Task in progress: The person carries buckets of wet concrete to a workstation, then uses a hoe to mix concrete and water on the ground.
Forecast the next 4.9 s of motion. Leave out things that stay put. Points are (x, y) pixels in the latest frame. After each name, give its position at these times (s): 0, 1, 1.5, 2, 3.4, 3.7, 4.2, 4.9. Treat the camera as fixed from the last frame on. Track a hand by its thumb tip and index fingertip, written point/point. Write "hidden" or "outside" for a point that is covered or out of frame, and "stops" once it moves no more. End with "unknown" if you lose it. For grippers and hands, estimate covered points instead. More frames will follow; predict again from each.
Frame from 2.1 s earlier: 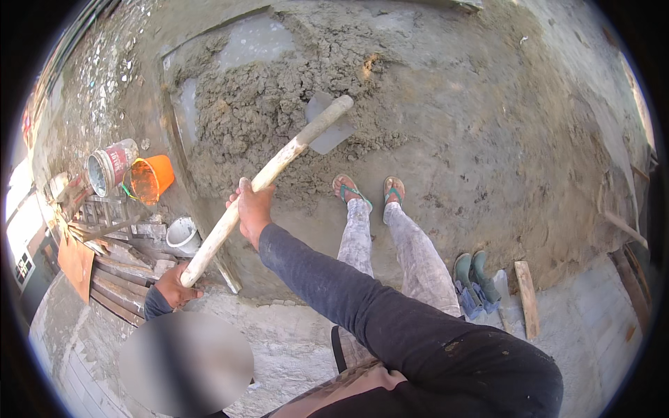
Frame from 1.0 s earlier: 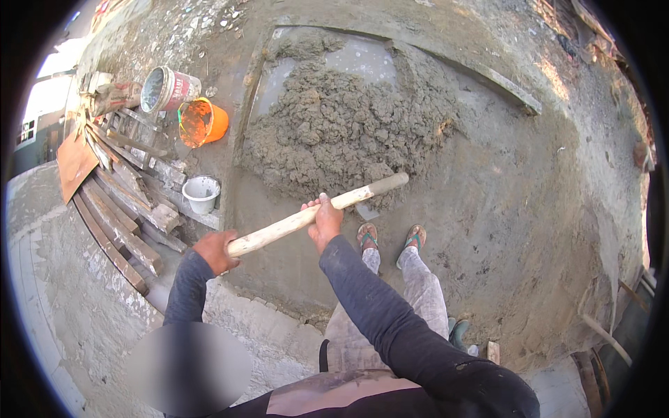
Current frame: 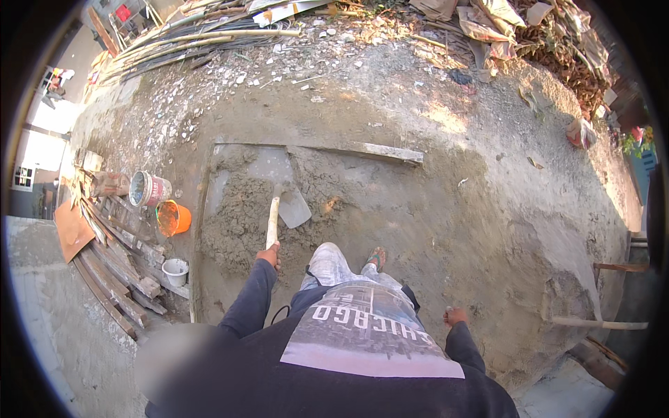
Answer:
hoe with wooden handle: (275, 216) (277, 196) (290, 181) (256, 118) (205, 133) (214, 133) (200, 150) (198, 148)
left hand: (277, 243)/(279, 255) (280, 217)/(276, 230) (318, 182)/(322, 195) (266, 113)/(268, 113) (217, 114)/(223, 114) (212, 117)/(217, 114) (194, 145)/(200, 140) (169, 124)/(178, 118)
right hand: (448, 307)/(446, 313) (487, 145)/(490, 152) (415, 52)/(419, 55) (318, 15)/(321, 17) (171, 66)/(171, 68) (145, 100)/(147, 100) (140, 135)/(142, 134) (200, 147)/(201, 148)

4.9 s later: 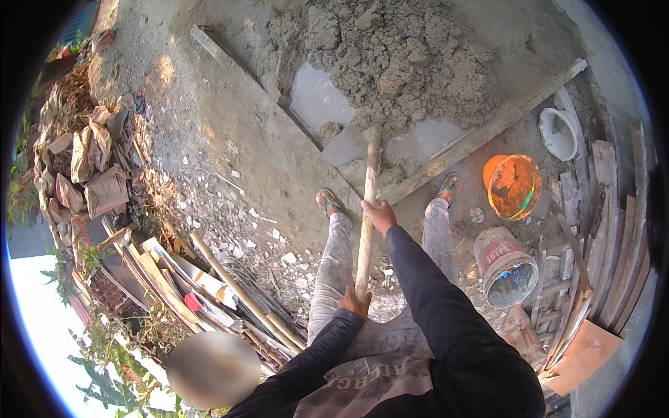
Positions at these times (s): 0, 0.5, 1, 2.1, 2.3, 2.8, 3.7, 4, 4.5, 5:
hoe with wooden handle: (369, 204) (312, 156) (368, 172) (342, 183) (353, 169) (396, 137) (325, 164) (348, 190) (364, 201) (403, 123)
left hand: (369, 294)/(351, 285) (359, 262)/(359, 262) (418, 279)/(415, 272) (387, 257)/(386, 260) (408, 224)/(411, 225) (413, 263)/(408, 251) (371, 229)/(372, 228) (394, 257)/(393, 257) (408, 251)/(411, 253) (510, 253)/(498, 227)
right hand: (364, 202)/(369, 205) (304, 170)/(313, 164) (359, 182)/(363, 182) (343, 187)/(347, 189) (347, 168)/(351, 171) (381, 150)/(390, 144) (319, 160)/(326, 161) (345, 187)/(351, 189) (358, 193)/(363, 197) (387, 125)/(396, 122)

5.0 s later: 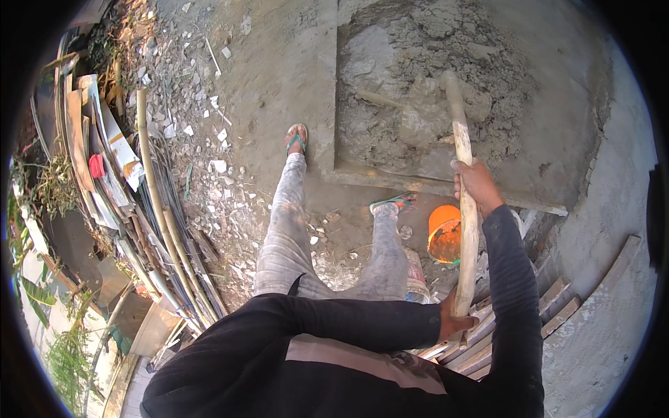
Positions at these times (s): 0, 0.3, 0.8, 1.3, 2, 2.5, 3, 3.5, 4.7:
hoe with wooden handle: (465, 178) (477, 145) (436, 213) (391, 166) (432, 100) (404, 178) (382, 164) (413, 117) (423, 131)
left hand: (468, 314)/(465, 290) (406, 230)/(404, 219) (338, 266)/(336, 252) (328, 193)/(323, 180) (325, 49)/(327, 36) (332, 192)/(332, 181) (309, 190)/(305, 174) (289, 75)/(302, 57) (437, 91)/(451, 83)
right hand: (451, 164)/(455, 165) (468, 147)/(473, 149) (430, 205)/(431, 207) (407, 156)/(405, 160) (431, 94)/(424, 96) (416, 166)/(414, 171) (382, 153)/(377, 154) (413, 104)/(407, 107) (412, 126)/(410, 127)

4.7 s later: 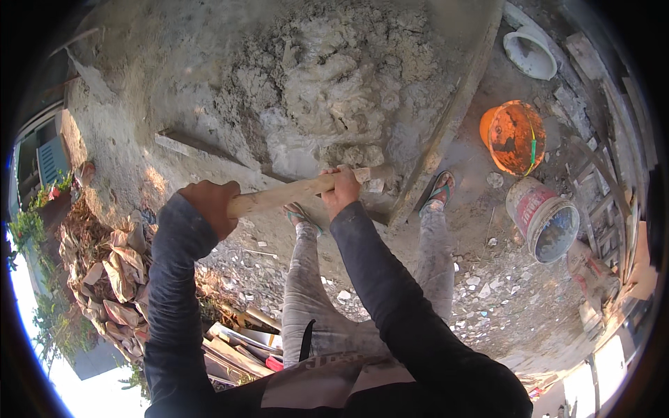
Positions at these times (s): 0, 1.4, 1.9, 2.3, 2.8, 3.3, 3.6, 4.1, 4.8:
hoe with wooden handle: (319, 185) (341, 136) (386, 154) (335, 105) (396, 154) (322, 126) (393, 144) (315, 105) (378, 93)
left hand: (236, 220)/(232, 205) (431, 213)/(430, 214) (465, 246)/(463, 242) (427, 189)/(424, 186) (456, 249)/(451, 243) (417, 177)/(416, 177) (464, 238)/(459, 231) (402, 160)/(403, 161) (426, 216)/(419, 210)
right hand: (340, 167)/(341, 170) (339, 170)/(343, 155) (385, 183)/(390, 174) (333, 126)/(340, 116) (386, 190)/(390, 179) (321, 128)/(327, 118) (386, 170)/(392, 161) (307, 112)/(315, 101) (365, 122)/(375, 113)

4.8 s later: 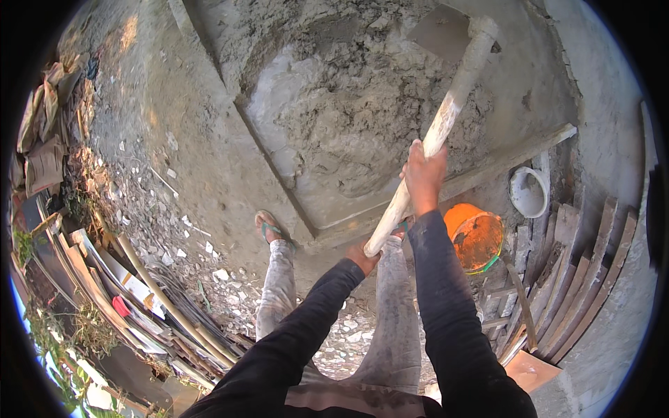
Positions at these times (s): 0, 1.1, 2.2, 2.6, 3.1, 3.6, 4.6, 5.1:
hoe with wooden handle: (437, 134) (367, 137) (450, 182) (356, 156) (309, 180) (358, 61) (341, 186) (397, 85)
left hand: (382, 260)/(376, 250) (311, 247)/(302, 242) (335, 285)/(334, 271) (272, 206)/(268, 183) (185, 262)/(183, 250) (350, 191)/(346, 191) (204, 252)/(201, 241) (331, 210)/(324, 200)
right hand: (415, 148)/(424, 147) (357, 135)/(366, 141) (423, 178)/(426, 181) (376, 139)/(374, 141) (277, 164)/(284, 171) (347, 50)/(361, 53) (319, 172)/(322, 178) (386, 78)/(394, 86)

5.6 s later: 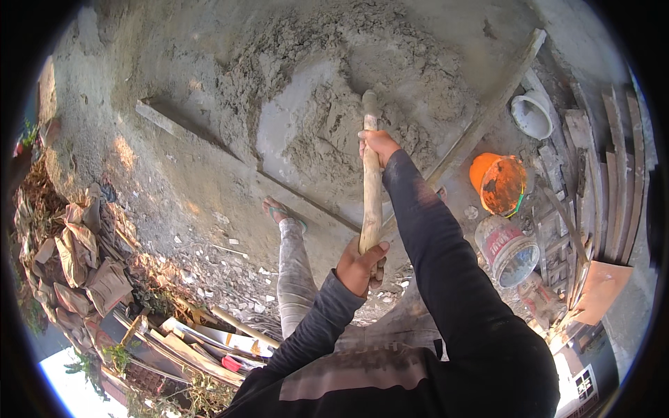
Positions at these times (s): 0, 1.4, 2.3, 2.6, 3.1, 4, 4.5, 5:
hoe with wooden handle: (371, 159) (506, 229) (491, 227) (551, 254) (494, 230) (436, 211) (519, 256) (517, 235)
left hand: (386, 245)/(382, 247) (427, 293)/(422, 282) (535, 315)/(531, 277) (578, 357)/(584, 315) (415, 271)/(415, 251) (484, 299)/(470, 259) (508, 340)/(515, 299) (423, 249)/(427, 233)
right hand: (360, 133)/(362, 135) (499, 223)/(500, 222) (470, 191)/(472, 196) (534, 215)/(532, 217) (498, 215)/(497, 218) (417, 175)/(418, 181) (516, 216)/(514, 220) (523, 221)/(519, 224)

